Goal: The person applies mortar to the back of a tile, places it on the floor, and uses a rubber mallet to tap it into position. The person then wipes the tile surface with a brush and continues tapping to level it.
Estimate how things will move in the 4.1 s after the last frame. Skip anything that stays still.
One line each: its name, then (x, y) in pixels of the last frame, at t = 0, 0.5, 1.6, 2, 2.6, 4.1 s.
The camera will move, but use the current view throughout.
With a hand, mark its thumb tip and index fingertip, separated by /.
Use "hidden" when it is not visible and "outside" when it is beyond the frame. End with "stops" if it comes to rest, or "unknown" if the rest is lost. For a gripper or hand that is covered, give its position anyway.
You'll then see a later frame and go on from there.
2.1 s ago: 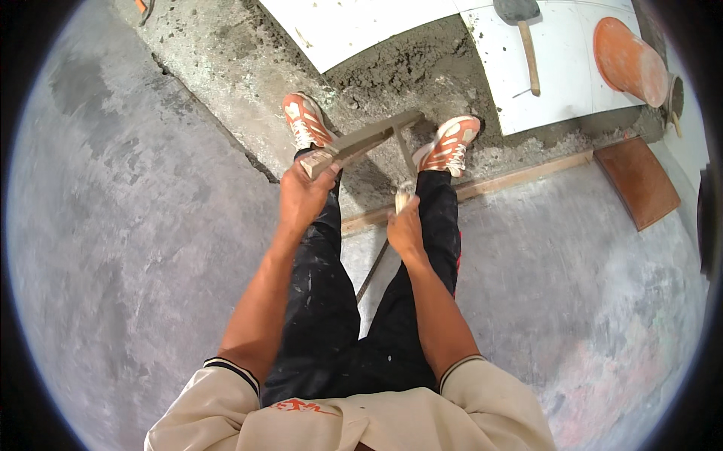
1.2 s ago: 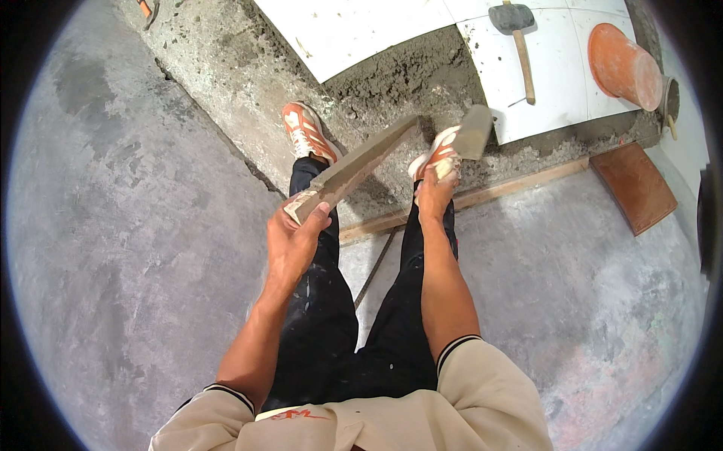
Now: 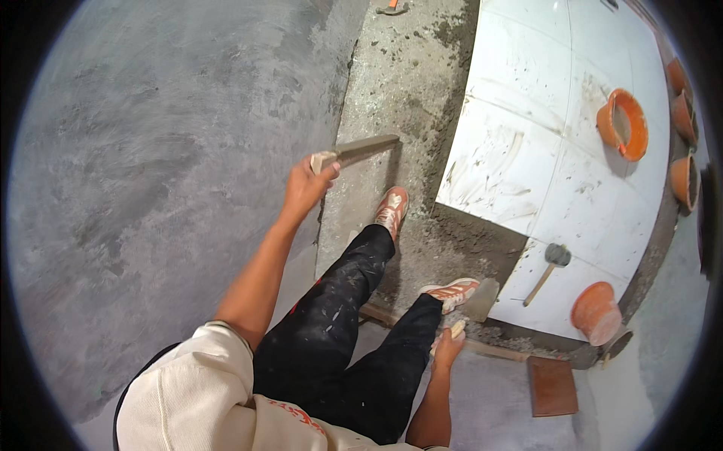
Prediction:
wooden screed board: (358, 150) (332, 111) (319, 136) stops
mortar trowel with pale handle: (477, 307) (496, 325) (541, 365) hidden hidden (510, 357)
left hand: (337, 166)/(330, 161) (310, 117)/(312, 122) (342, 346)/(338, 327) (310, 368)/(321, 353) (323, 340)/(330, 339) (305, 274)/(307, 269)
right hand: (446, 325)/(452, 324) (465, 350)/(471, 352) (515, 380)/(516, 379) unknown

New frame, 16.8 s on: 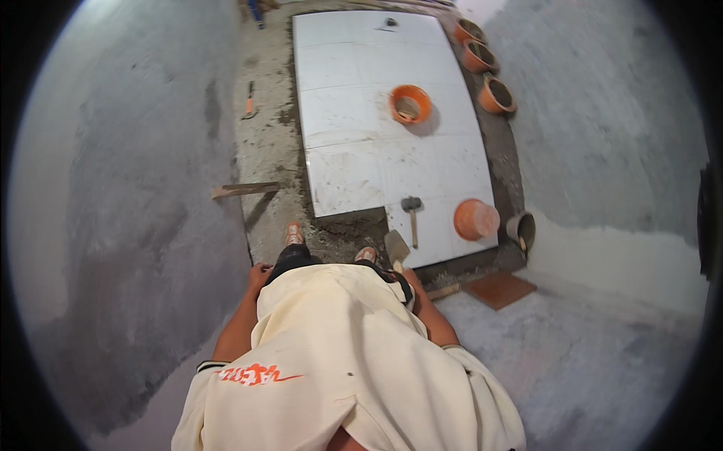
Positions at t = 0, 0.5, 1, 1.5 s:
mortar trowel with pale handle: (396, 250) (390, 250) (389, 251) (393, 274)
right hand: (385, 271)/(399, 276) (377, 271)/(392, 273) (377, 272)/(390, 273) (378, 290)/(390, 295)

